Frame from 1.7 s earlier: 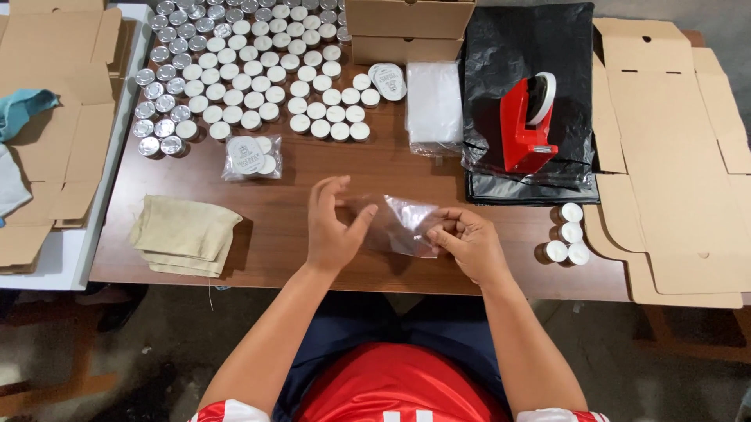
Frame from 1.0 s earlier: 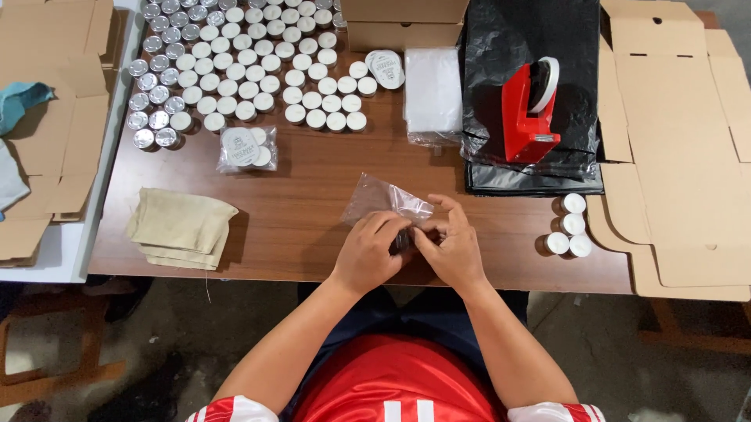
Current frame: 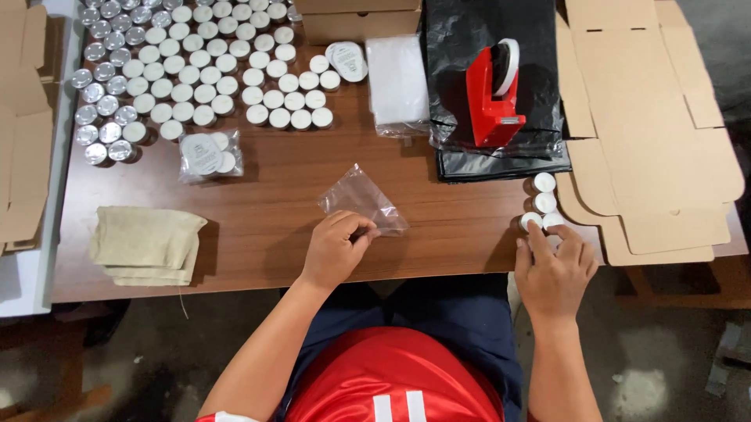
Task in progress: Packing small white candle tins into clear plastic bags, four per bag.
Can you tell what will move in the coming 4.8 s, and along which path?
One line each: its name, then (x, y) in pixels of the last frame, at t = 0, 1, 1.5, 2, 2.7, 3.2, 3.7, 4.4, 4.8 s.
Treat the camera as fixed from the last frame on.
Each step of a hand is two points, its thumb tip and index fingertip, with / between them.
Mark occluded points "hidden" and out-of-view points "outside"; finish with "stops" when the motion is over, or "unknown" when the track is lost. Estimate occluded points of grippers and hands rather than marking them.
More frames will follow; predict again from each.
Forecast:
small white candle tin: (532, 222) (407, 232) (402, 231) (395, 233) (396, 211) stops
small white candle tin: (553, 223) (553, 223) (553, 223) (553, 223) (553, 223) (555, 222) (409, 239) (374, 225) (366, 215)
left hand: (376, 231)/(373, 229) (381, 238)/(380, 230) (386, 242)/(388, 240) (382, 243)/(383, 245) (380, 244)/(382, 245) (398, 251)/(380, 235) (372, 237)/(366, 210) (373, 243)/(370, 212) (375, 240)/(369, 201)
right hand: (524, 237)/(532, 224) (404, 241)/(412, 231) (401, 239)/(405, 230) (397, 241)/(402, 235) (406, 226)/(419, 220) (544, 234)/(560, 216) (407, 251)/(411, 233) (395, 242)/(394, 235) (398, 255)/(403, 250)

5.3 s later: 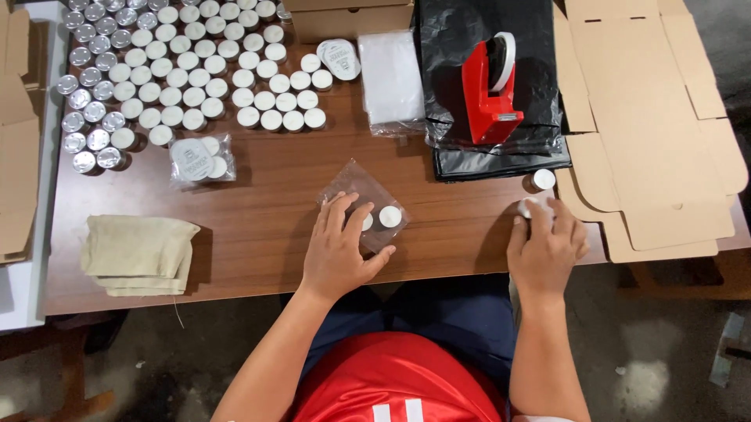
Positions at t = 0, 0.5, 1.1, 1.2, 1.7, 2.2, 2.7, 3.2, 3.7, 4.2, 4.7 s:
clear plastic bag: (365, 206) (362, 205) (357, 195) (357, 194) (358, 193) (356, 192) (356, 193) (353, 191) (352, 190) (346, 190) (343, 186)
small white candle tin: (390, 217) (390, 217) (368, 195) (360, 186) (363, 184) (363, 184) (363, 184) (359, 181) (354, 175) (347, 168) (344, 167)
small white candle tin: (365, 220) (365, 220) (352, 207) (353, 206) (352, 205) (352, 205) (352, 205) (339, 189) (336, 186) (332, 184) (324, 176)
small white candle tin: (529, 207) (398, 233) (383, 210) (376, 201) (375, 201) (375, 201) (375, 201) (373, 198) (369, 192) (359, 185) (357, 184)
small white candle tin: (543, 179) (543, 179) (543, 179) (543, 179) (537, 181) (445, 211) (373, 227) (351, 206) (349, 202) (345, 202) (337, 193)
left hand: (392, 249)/(370, 207) (383, 245)/(370, 211) (372, 231)/(369, 235) (370, 232)/(372, 234) (366, 230)/(366, 232) (358, 232)/(362, 231) (355, 230)/(363, 227) (353, 233)/(365, 224) (351, 234)/(364, 225) (349, 230)/(354, 222) (346, 233)/(353, 220)
right hand: (523, 218)/(530, 204) (398, 243)/(403, 235) (399, 240)/(394, 240) (399, 244)/(392, 238) (519, 198)/(536, 172) (444, 222)/(447, 214) (381, 236)/(382, 233) (390, 239)/(372, 235) (375, 250)/(379, 234) (369, 265)/(376, 250) (360, 277)/(365, 240)

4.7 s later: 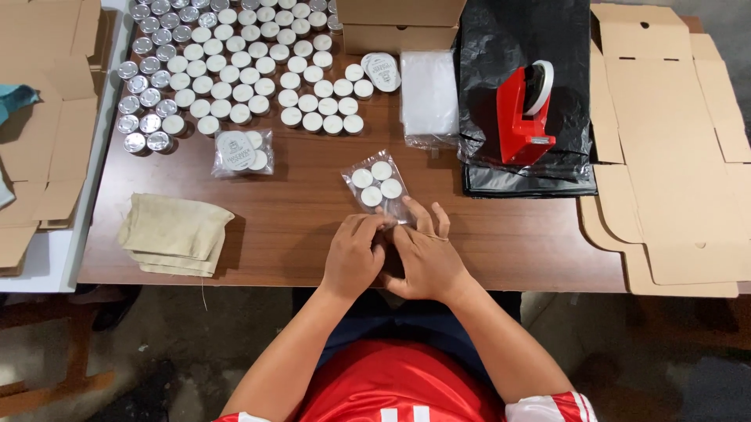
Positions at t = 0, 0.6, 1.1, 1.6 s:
left hand: (376, 235)/(384, 223) (366, 235)/(379, 234) stops
right hand: (385, 280)/(393, 244) (402, 121)/(401, 102) (389, 85)/(391, 87) (394, 81)/(393, 87)

